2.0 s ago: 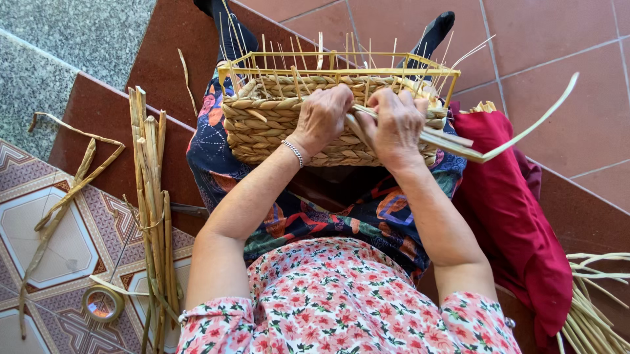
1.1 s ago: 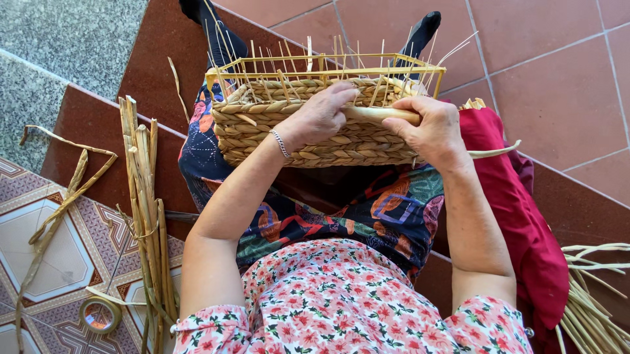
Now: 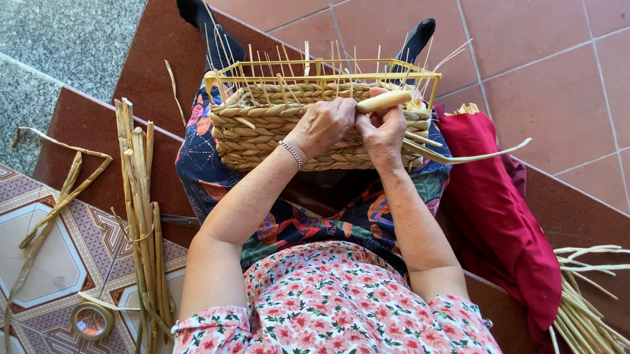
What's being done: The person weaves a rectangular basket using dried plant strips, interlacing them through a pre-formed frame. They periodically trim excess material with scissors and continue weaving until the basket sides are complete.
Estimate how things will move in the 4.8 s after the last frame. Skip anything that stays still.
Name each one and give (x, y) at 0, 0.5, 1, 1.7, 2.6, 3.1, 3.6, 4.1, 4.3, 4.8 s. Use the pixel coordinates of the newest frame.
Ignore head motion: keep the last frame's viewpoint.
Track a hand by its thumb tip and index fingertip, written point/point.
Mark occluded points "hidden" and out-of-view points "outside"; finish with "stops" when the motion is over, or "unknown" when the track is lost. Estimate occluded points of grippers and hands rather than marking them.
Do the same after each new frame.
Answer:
long dried strip with pale green tip: (448, 160) (448, 161) (464, 171) (459, 185) (473, 130) (457, 124) (462, 151) (459, 151) (463, 150) (445, 171)
short thick dried strip: (382, 101) (385, 109) (379, 98) (371, 124) (375, 124) (380, 136) (377, 137) (383, 127) (391, 116) (394, 110)
left hand: (352, 109)/(346, 111) (345, 107)/(346, 78) (356, 126)/(360, 98) (357, 101)/(347, 99) (359, 138)/(372, 121) (359, 126)/(359, 120) (366, 100)/(361, 98) (370, 107)/(371, 105) (369, 126)/(385, 115) (379, 124)/(387, 99)
right hand: (358, 114)/(373, 91) (369, 111)/(378, 99) (366, 99)/(374, 88) (377, 119)/(393, 126) (386, 117)/(388, 114) (378, 114)/(399, 107) (399, 127)/(401, 124) (396, 131)/(399, 123) (403, 114)/(403, 117) (400, 108)/(402, 112)

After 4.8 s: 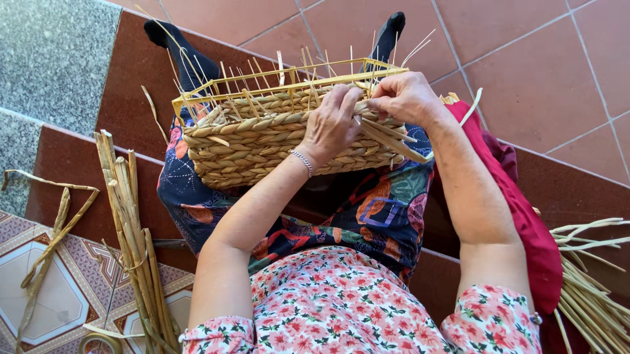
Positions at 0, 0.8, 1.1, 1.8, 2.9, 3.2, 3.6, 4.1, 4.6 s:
rectangular woven basket with yellow frame: (290, 126) (293, 124) (292, 126) (289, 129) (294, 129) (288, 127) (304, 123) (310, 130) (277, 148)
tied bundle of dried stalks: (132, 250) (132, 250) (132, 250) (132, 250) (132, 250) (132, 250) (132, 250) (132, 250) (123, 295)
long dried strip with pale green tip: (425, 159) (434, 151) (428, 155) (445, 141) (447, 151) (445, 145) (460, 152) (474, 131) (427, 161)
short thick dried strip: (366, 104) (359, 97) (359, 101) (371, 101) (362, 116) (358, 117) hidden hidden hidden
left hand: (353, 120)/(356, 94) (345, 108)/(344, 101) (344, 112)/(339, 112) (368, 120)/(366, 97) (351, 133)/(349, 130) (352, 96)/(343, 97) (377, 99)/(371, 84) (155, 166)/(148, 164) (164, 197)/(153, 202)
right hand: (372, 101)/(374, 105) (357, 122)/(367, 84) (350, 112)/(361, 85) (378, 88)/(364, 98) (364, 110)/(373, 108) (363, 117)/(372, 114) (372, 117)/(377, 112) (370, 110)/(379, 109) (301, 132)/(302, 130)

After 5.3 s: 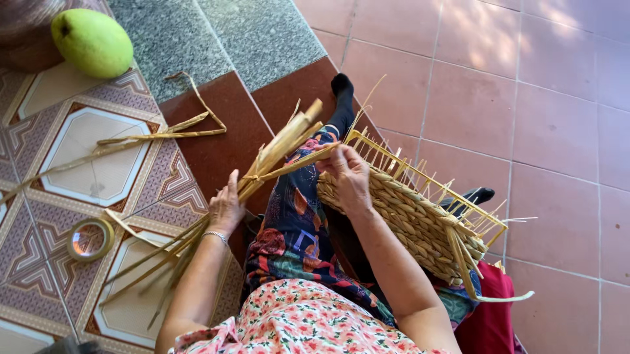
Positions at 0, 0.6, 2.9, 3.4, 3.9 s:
rectangular woven basket with yellow frame: (413, 206) (413, 206) (413, 206) (413, 206) (414, 191)
tied bundle of dried stalks: (241, 192) (225, 172) (344, 187) stops
long tan dried strip: (295, 164) (506, 165) (601, 339) (625, 332) outside
left hand: (243, 197)/(236, 170) (210, 210)/(197, 169) (513, 310)/(485, 311) (402, 262)/(388, 261) (452, 209)/(456, 196)
right hand: (340, 148)/(328, 149) outside unknown

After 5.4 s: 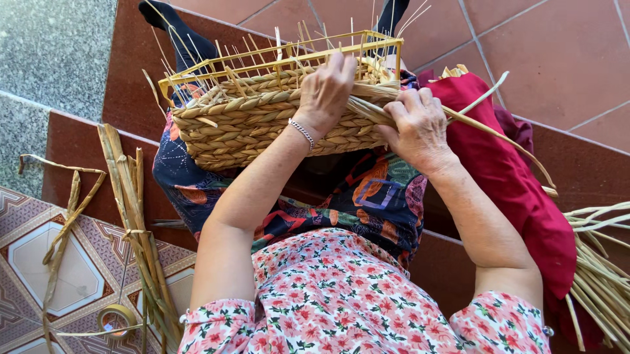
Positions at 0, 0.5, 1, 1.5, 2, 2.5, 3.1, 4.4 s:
long dried strip with pale green tip: (461, 113) (473, 82) (462, 80) (466, 121) (474, 114) (492, 125) (471, 81) (413, 27)
long tan dried strip: (482, 128) (481, 112) (490, 146) (488, 147) (486, 145) (525, 49) (496, 149) (412, 88)
left hand: (341, 71)/(343, 63) (353, 110)/(355, 92) (358, 97)/(356, 94) (353, 70)/(352, 73) (358, 74)/(358, 70) (375, 106)/(376, 92) (372, 98)/(366, 96) (377, 75)/(376, 55)
right hand: (377, 129)/(388, 109) (376, 84)/(381, 80) (374, 85)/(390, 72) (380, 89)/(390, 93) (396, 118)/(403, 105) (404, 69)/(407, 65) (383, 78)/(408, 73) (416, 59)/(419, 55)

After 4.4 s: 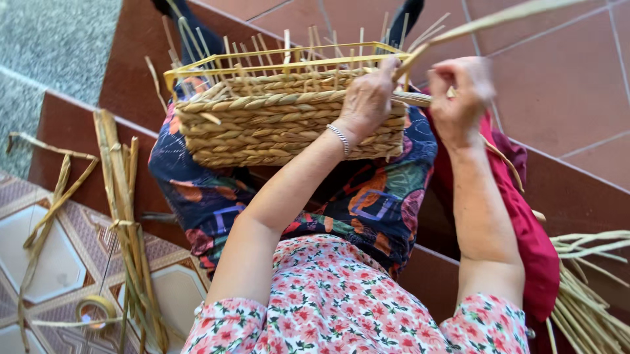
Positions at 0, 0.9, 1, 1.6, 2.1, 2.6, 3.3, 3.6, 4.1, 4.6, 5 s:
rectangular woven basket with yellow frame: (290, 108) (295, 105) (297, 106) (295, 104) (298, 103) (296, 100) (293, 99) (294, 96) (379, 95) (310, 102) (311, 102)
long dried strip with pale green tip: (433, 41) (370, 54) (376, 53) (489, 61) (530, 84) (503, 67) (498, 66) (506, 84) (396, 89) (329, 144) (321, 157)
long tan dried strip: (423, 100) (486, 146) (486, 153) (486, 153) (515, 152) (500, 144) (494, 116) (473, 99) (398, 63) (338, 113) (344, 108)
left hand: (391, 85)/(392, 65) (383, 105)/(400, 84) (363, 114)/(377, 104) (368, 132)/(376, 122) (405, 97)/(400, 91) (408, 81)/(405, 77) (419, 69)/(402, 76) (416, 72)/(401, 75) (294, 54)/(286, 71) (233, 108)/(222, 95) (254, 114)/(252, 110)
right hand: (434, 73)/(437, 70) (430, 71)/(443, 70) (440, 79)/(446, 69) (489, 74)/(469, 86) (514, 84)/(505, 79) (425, 122)/(425, 114) (418, 69)/(422, 83) (442, 80)/(443, 82) (465, 74)/(471, 76) (377, 118)/(394, 120) (352, 124)/(354, 101)

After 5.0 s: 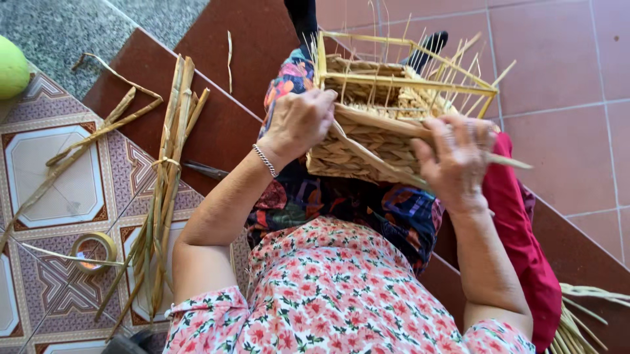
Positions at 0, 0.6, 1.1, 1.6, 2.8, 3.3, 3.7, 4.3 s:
long dried strip with pale green tip: (379, 163) (387, 173) (379, 168) (372, 166) (496, 127) (464, 163) (459, 174) (424, 182)
long tan dried strip: (408, 129) (375, 115) (368, 116) (382, 130) (405, 164) (382, 149) (383, 148) (404, 125)
left hand: (329, 107)/(328, 103) (345, 126)/(341, 115) (338, 113)/(333, 113) (347, 106)/(347, 86) (361, 127)/(359, 110) (361, 111)/(358, 108) (365, 115)/(373, 93) (378, 140)/(374, 126)
right hand: (417, 143)/(431, 124) (387, 116)/(398, 109) (372, 118)/(392, 117) (360, 164)/(374, 151) (402, 116)/(412, 112) (384, 133)/(398, 135) (391, 162)/(394, 145) (420, 114)/(428, 114)

